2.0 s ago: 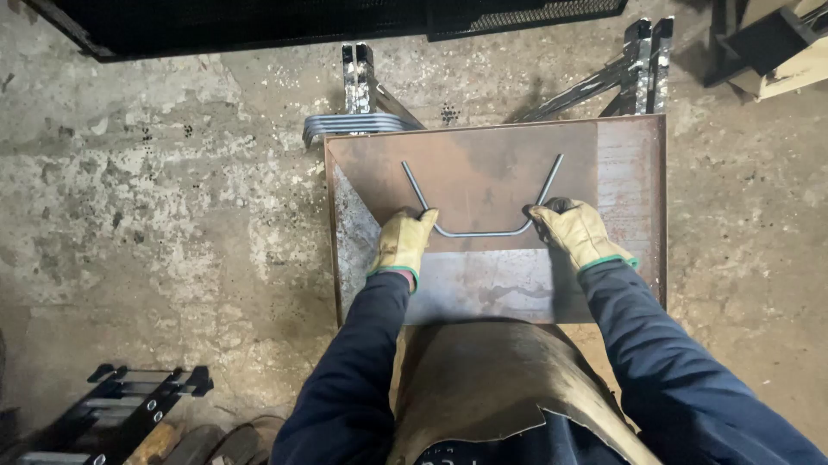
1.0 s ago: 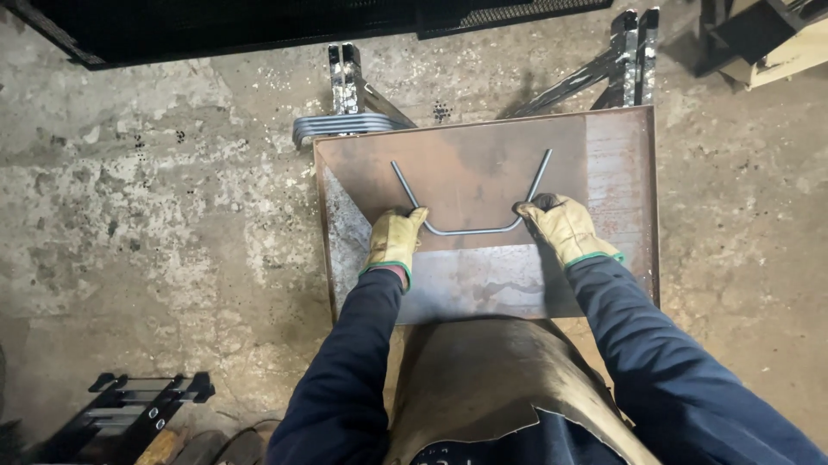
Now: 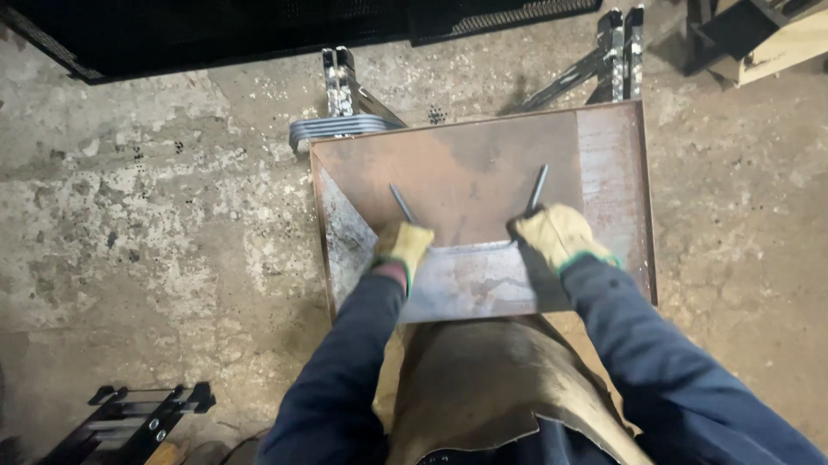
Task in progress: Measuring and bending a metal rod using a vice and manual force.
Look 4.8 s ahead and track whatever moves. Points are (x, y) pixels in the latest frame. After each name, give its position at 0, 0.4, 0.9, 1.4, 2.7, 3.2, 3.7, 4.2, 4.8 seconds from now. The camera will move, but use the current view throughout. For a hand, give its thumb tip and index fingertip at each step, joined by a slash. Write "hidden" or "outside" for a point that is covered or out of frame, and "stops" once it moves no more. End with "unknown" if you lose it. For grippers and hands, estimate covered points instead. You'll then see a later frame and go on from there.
U-shaped bent metal rod: (468, 247) (480, 306) (475, 302) (484, 300) (472, 210) (376, 117) (377, 145) (387, 141) (365, 149)
left hand: (431, 253)/(420, 254) (432, 284)/(423, 304) (404, 284)/(405, 279) (413, 297)/(409, 285) (416, 260)/(412, 251) (339, 128)/(345, 130) (351, 155)/(352, 157) (383, 155)/(370, 155) (378, 168)/(370, 179)
right hand: (519, 219)/(533, 230) (523, 269)/(538, 278) (532, 269)/(554, 280) (537, 269)/(562, 284) (549, 243)/(549, 233) (520, 280)/(533, 297) (522, 280)/(536, 300) (520, 280)/(535, 299) (510, 281)/(525, 300)

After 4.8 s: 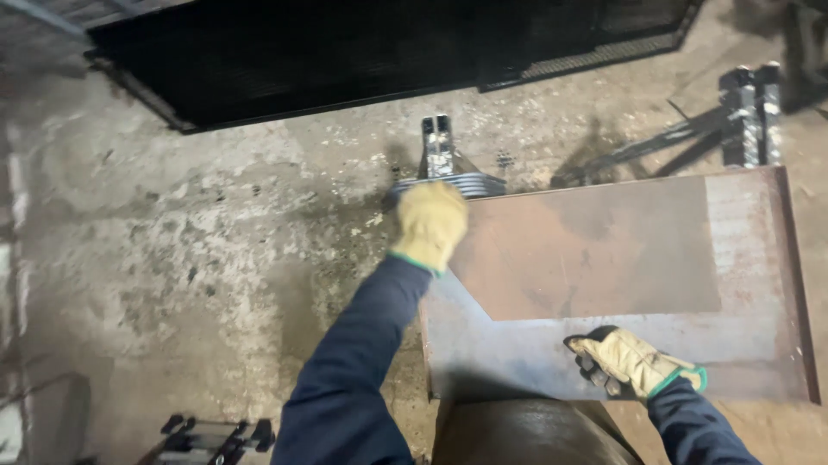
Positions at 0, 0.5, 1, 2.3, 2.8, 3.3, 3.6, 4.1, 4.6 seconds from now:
straight metal rod: hidden hidden hidden outside (270, 456) (310, 455) outside outside outside
left hand: (456, 199)/(445, 208) (466, 381)/(454, 378) outside unknown
right hand: (570, 340)/(583, 364) (520, 311)/(525, 326) (484, 276)/(488, 284) outside (257, 439)/(268, 433) (326, 453)/(327, 443) outside unknown

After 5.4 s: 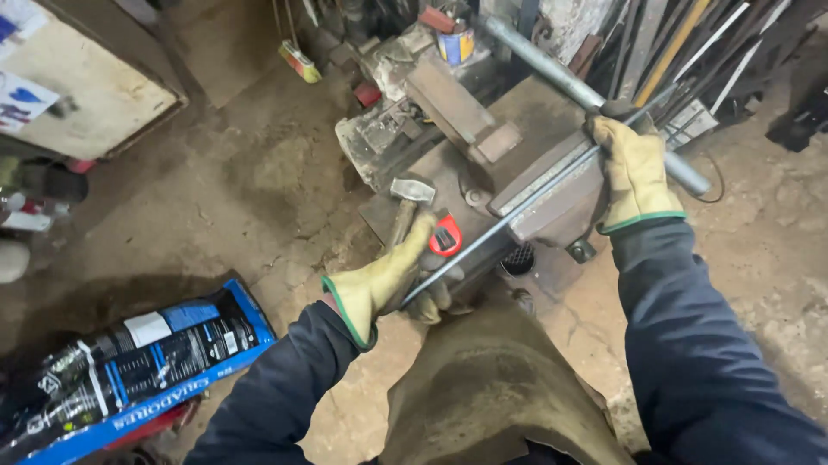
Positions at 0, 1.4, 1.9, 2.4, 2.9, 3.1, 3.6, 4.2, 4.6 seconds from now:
straight metal rod: (537, 195) (547, 173) (534, 195) stops
red tape measure: (445, 238) (445, 238) (446, 236) (470, 330) (446, 375) (452, 376) (353, 408) (325, 372) (349, 348)
metal vice handle: (550, 267) (527, 272) (523, 285) stops
left hand: (430, 227)/(451, 278) (455, 251)/(444, 255) (465, 268)/(446, 220) (471, 363)/(461, 295) (446, 418)/(441, 336) (458, 426)/(450, 344) (363, 443)/(371, 377) (328, 388)/(343, 353) (361, 367)/(358, 330)
right hand: (600, 116)/(607, 105) (526, 310)/(512, 305) (505, 330)/(522, 329) (491, 330)/(488, 296) (468, 368)/(460, 351) (474, 371)/(468, 348) (515, 266)/(510, 286) (483, 309)/(468, 302) (486, 317)/(476, 312)

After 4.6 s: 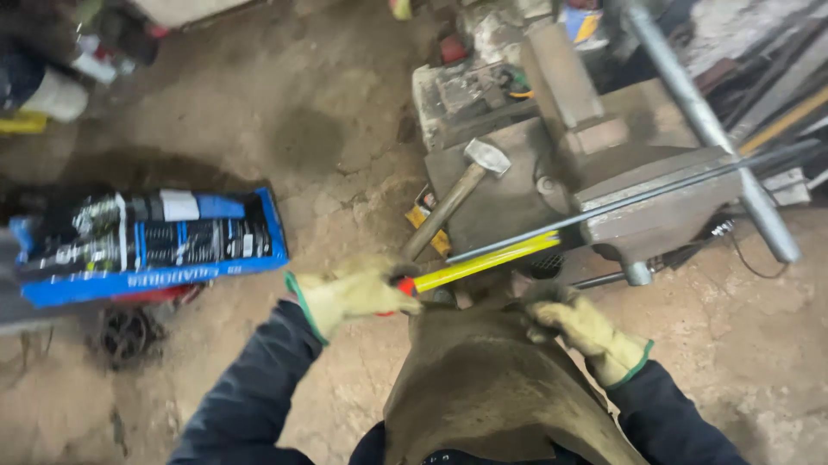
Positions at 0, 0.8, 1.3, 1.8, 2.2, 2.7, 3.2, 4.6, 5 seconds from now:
straight metal rod: (624, 203) (624, 203) (645, 195) (636, 196) (641, 197) (642, 186) (637, 197) stops
red tape measure: (401, 289) (537, 216) (531, 198) (531, 198) (531, 198) (532, 203) (533, 208) (403, 292) (403, 288)
metal vice handle: (582, 284) (639, 263) (659, 261) (668, 248) (643, 267) (587, 277) (589, 278) (580, 290) (570, 291)
left hand: (414, 310)/(415, 275) (531, 216)/(514, 193) (599, 219)/(574, 222) (592, 218)/(575, 215) (598, 220)/(583, 214) (600, 202)/(585, 201) (540, 246)/(517, 198) (413, 313)/(418, 282) (417, 311)/(421, 279)
right hand: (541, 305)/(529, 297) (549, 317)/(563, 292) (576, 281)/(574, 269) (657, 255)/(660, 260) (630, 261)/(624, 262) (540, 321)/(534, 326) (564, 309)/(563, 300) (560, 297)/(542, 293) (559, 302)/(542, 301)

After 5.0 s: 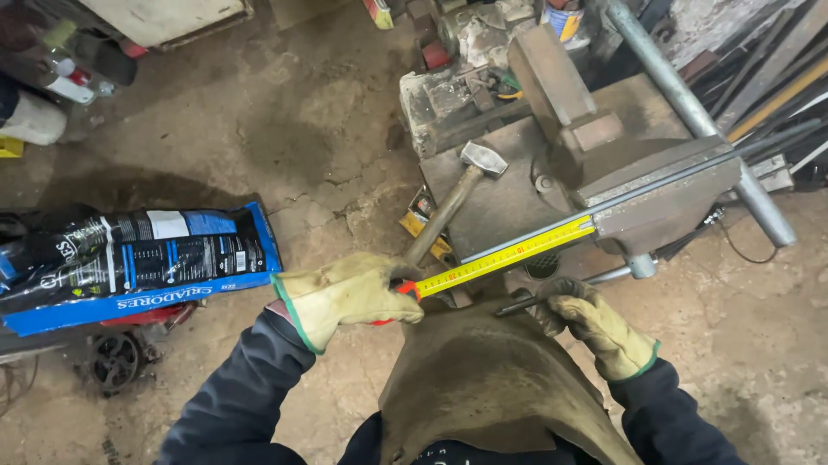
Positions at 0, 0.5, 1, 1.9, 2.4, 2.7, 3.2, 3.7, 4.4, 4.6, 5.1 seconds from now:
red tape measure: (402, 294) (430, 276) (530, 200) (564, 170) (564, 170) (564, 170) (516, 206) (499, 319) (347, 193) (334, 182) (334, 182)
metal vice handle: (569, 289) (568, 291) (567, 284) (620, 265) (599, 274) (557, 284) (562, 289) (574, 282) stops
left hand: (417, 317)/(419, 284) (441, 305)/(435, 258) (517, 195)/(496, 187) (577, 228)/(565, 222) (581, 228)/(570, 216) (598, 209)/(564, 206) (507, 215)/(497, 204) (494, 348)/(497, 290) (476, 296)/(462, 275) (410, 268)/(408, 269) (395, 375)/(381, 381)
right hand: (557, 300)/(540, 301) (545, 308)/(535, 301) (548, 306)/(549, 301) (602, 285)/(605, 282) (578, 267)/(583, 258) (532, 323)/(520, 321) (552, 316)/(551, 305) (520, 314)/(516, 292) (515, 290)/(518, 284) (547, 309)/(544, 309) (504, 346)/(508, 343)

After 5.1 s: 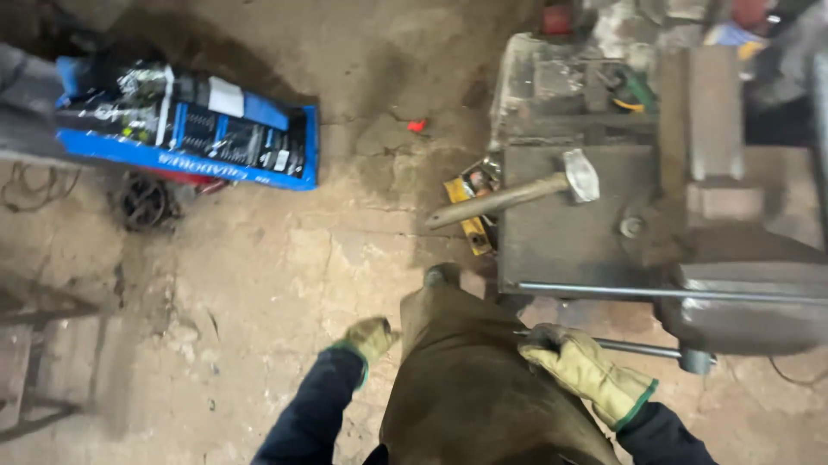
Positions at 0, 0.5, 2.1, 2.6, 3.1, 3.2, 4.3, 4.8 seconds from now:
red tape measure: (417, 127) (417, 127) (397, 110) (411, 128) (361, 106) (330, 109) (271, 204) (344, 222)
left hand: (400, 333)/(385, 334) (332, 344)/(333, 355) unknown
right hand: (525, 355)/(529, 352) (350, 283)/(346, 247) (376, 82)/(379, 80) (392, 103)/(396, 102) (346, 68)/(341, 68) (300, 62)/(308, 60) (397, 208)/(401, 214) (562, 212)/(553, 196)

